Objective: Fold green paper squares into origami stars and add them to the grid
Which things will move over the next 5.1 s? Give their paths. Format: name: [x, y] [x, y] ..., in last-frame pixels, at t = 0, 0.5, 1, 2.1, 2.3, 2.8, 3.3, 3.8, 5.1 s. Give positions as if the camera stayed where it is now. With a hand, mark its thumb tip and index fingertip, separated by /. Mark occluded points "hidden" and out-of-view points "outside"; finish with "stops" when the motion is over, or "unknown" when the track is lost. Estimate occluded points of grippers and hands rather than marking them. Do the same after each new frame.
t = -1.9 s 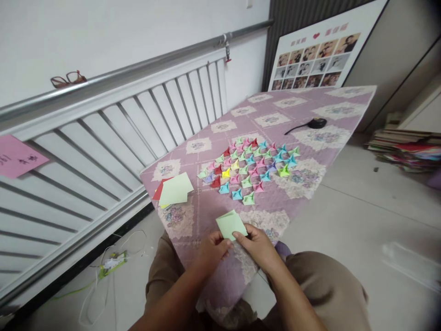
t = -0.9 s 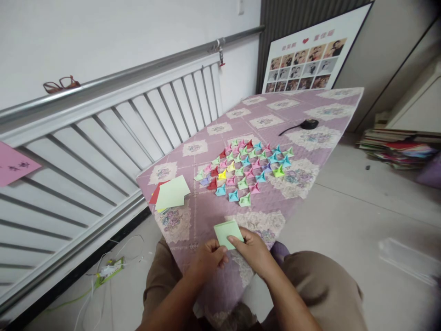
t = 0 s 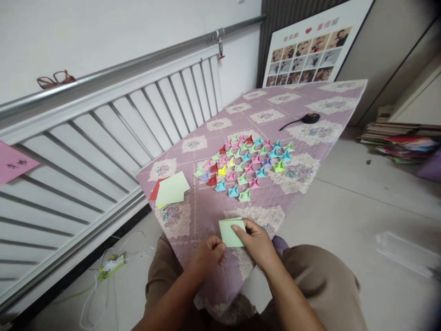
folded light green paper square: [232, 233] [232, 232] [230, 233] [232, 235] [231, 238] [228, 240] [225, 242] [225, 241] [229, 236]
left hand: [224, 246]/[223, 252] [224, 245]/[223, 252] [225, 242]/[222, 246] [226, 241]/[223, 242] [224, 233]/[221, 236] [218, 231]/[216, 235] [213, 235]/[213, 240] [218, 240]/[219, 241] [226, 251]/[230, 241]
right hand: [233, 225]/[234, 230] [233, 223]/[236, 230] [231, 225]/[235, 231] [235, 224]/[237, 230] [234, 226]/[236, 231] [232, 225]/[233, 234] [226, 227]/[227, 233] [226, 227]/[229, 229] [240, 242]/[241, 239]

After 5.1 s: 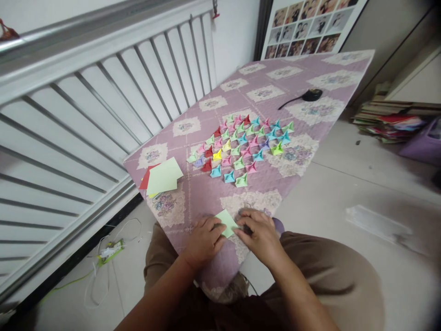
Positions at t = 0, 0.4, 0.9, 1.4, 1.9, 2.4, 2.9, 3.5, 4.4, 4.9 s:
left hand: [224, 237]/[227, 227] [223, 237]/[226, 226] [223, 237]/[225, 224] [220, 238]/[224, 223] [222, 240]/[224, 222] [220, 258]/[221, 229] [218, 254]/[215, 219] [216, 227]/[213, 211] [215, 228]/[218, 212] [215, 228]/[218, 213]
right hand: [237, 228]/[238, 225] [239, 224]/[239, 224] [228, 245]/[221, 238] [234, 239]/[228, 232] [234, 239]/[229, 233] [224, 244]/[218, 237] [222, 254]/[217, 243] [221, 229]/[226, 218] [221, 229]/[226, 212] [222, 230]/[227, 217]

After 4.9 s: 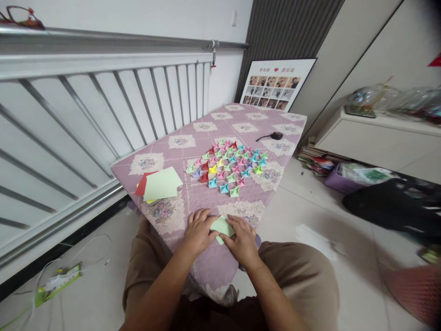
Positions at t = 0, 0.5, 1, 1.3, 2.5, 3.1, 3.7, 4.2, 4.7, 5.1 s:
left hand: [216, 232]/[218, 218] [215, 230]/[215, 225] [213, 225]/[213, 227] [211, 226]/[213, 228] [212, 231]/[215, 231] [219, 243]/[225, 238] [216, 244]/[223, 239] [213, 245]/[223, 235] stops
right hand: [222, 233]/[226, 222] [227, 229]/[227, 229] [228, 229]/[227, 230] [229, 233]/[228, 233] [231, 235]/[226, 233] [233, 235]/[227, 233] [227, 241]/[219, 233] [234, 241]/[228, 233] [229, 229]/[230, 221] [227, 226]/[226, 220]

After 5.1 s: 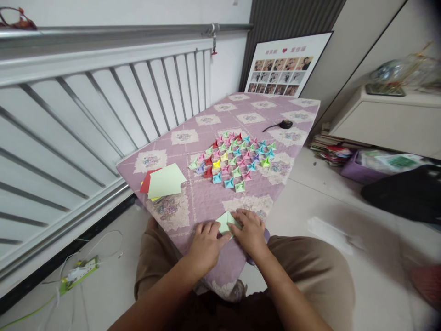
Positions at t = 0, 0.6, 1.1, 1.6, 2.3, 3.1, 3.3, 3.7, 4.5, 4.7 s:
left hand: [219, 244]/[230, 232] [219, 244]/[230, 233] [218, 243]/[230, 232] [215, 241]/[227, 228] [217, 244]/[230, 234] [215, 250]/[229, 239] [215, 250]/[230, 239] [212, 247]/[225, 233] [222, 227]/[220, 215] [223, 228]/[221, 216]
right hand: [232, 223]/[232, 216] [235, 221]/[233, 224] [235, 225]/[234, 228] [235, 231]/[231, 231] [240, 232]/[233, 226] [243, 246]/[239, 230] [245, 231]/[241, 225] [229, 229]/[229, 231] [233, 229]/[234, 213] [233, 229]/[234, 214]

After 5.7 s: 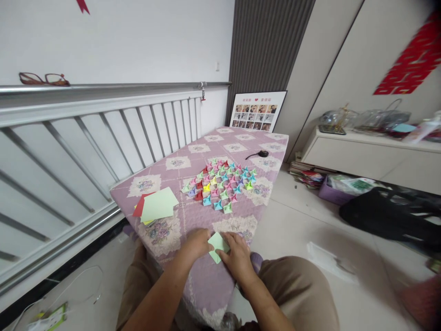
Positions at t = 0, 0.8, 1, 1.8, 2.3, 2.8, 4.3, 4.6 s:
folded light green paper square: [217, 246] [211, 244] [206, 243] [201, 260] [199, 259] [199, 255] stops
left hand: [211, 249]/[209, 242] [204, 247]/[208, 242] [199, 245]/[202, 244] [194, 266]/[195, 268] [193, 268]/[197, 267] [190, 263]/[190, 266] stops
right hand: [221, 249]/[221, 234] [214, 247]/[211, 242] [209, 243]/[210, 246] [210, 262]/[206, 263] [205, 265]/[201, 263] [202, 258]/[203, 257] [201, 253]/[207, 259] [201, 253]/[207, 259]

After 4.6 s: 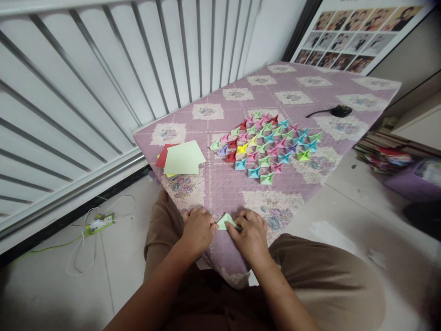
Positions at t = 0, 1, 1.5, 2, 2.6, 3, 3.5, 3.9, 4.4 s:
left hand: [215, 224]/[212, 228] [221, 229]/[227, 228] [222, 232]/[230, 228] [223, 233]/[229, 230] [222, 236]/[230, 229] [221, 235]/[231, 228] [221, 235]/[230, 228] [222, 235]/[224, 231] [214, 236]/[221, 228]
right hand: [229, 222]/[235, 229] [231, 223]/[238, 228] [236, 223]/[244, 229] [240, 232]/[234, 223] [245, 231]/[243, 225] [231, 216]/[236, 198] [233, 204]/[237, 193] [226, 229]/[221, 225] [226, 239]/[221, 226]

